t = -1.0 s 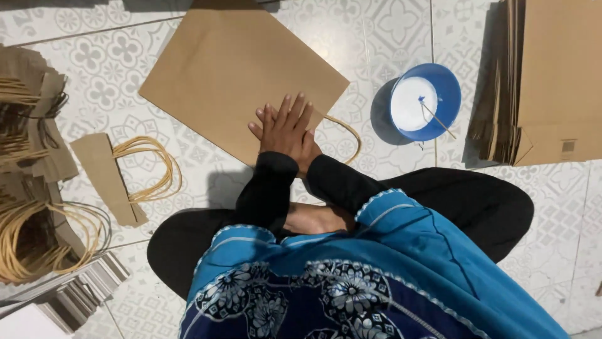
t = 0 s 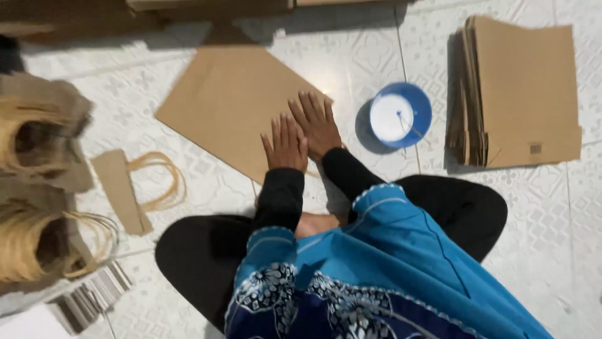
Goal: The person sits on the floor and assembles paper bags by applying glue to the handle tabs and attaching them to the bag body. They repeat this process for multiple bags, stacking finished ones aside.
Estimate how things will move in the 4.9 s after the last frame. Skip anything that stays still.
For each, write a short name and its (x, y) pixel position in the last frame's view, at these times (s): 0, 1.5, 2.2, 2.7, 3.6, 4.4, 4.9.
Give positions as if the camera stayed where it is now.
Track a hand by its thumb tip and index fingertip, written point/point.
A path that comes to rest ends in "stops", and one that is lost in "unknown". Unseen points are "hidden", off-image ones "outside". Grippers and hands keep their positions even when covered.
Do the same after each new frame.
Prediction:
brown paper bag with handles: (240, 105) (307, 156) outside outside outside stops
brown paper bag with barcode: (527, 92) (527, 92) (527, 92) (527, 92) (484, 62) (428, 41) (274, 83)
left hand: (306, 138)/(292, 117) (223, 143)/(140, 139) outside outside (447, 125)/(433, 99) (285, 48)/(271, 5) (230, 109)/(208, 86)
right hand: (293, 126)/(290, 101) (458, 142)/(454, 150) outside outside (516, 114)/(528, 122) (474, 91)/(491, 90) (287, 145)/(282, 144)

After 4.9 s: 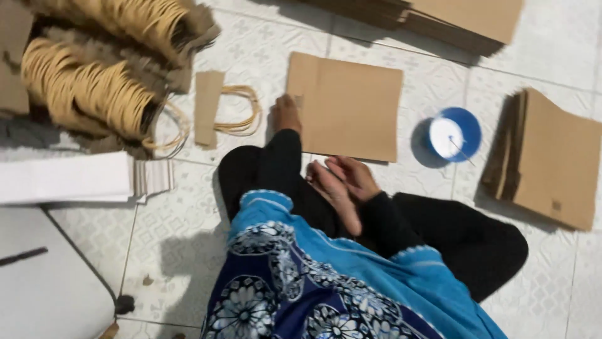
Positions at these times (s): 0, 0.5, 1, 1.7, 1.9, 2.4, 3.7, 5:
twine handle with paper tab: (222, 109) (210, 123) (205, 114) (428, 148) (436, 167) (398, 169) (387, 165) (399, 182)
twine handle with paper tab: hidden hidden (217, 123) (404, 151) stops
thin glue stick: (457, 149) (457, 149) (457, 149) (457, 149) (457, 149) (457, 149) (447, 162) (417, 168)
left hand: (295, 119)/(287, 95) (221, 139)/(190, 124) (210, 136)/(194, 121) (378, 155)/(386, 127) (373, 148)/(375, 129) (366, 156)/(356, 147) (367, 172)/(353, 140) (377, 207)/(382, 174)
right hand: (341, 156)/(335, 155) (252, 124)/(247, 119) (243, 115)/(238, 110) (403, 159)/(407, 156) (402, 166)/(405, 162) (427, 157)/(424, 149) (458, 173)/(459, 170) (426, 168)/(425, 165)

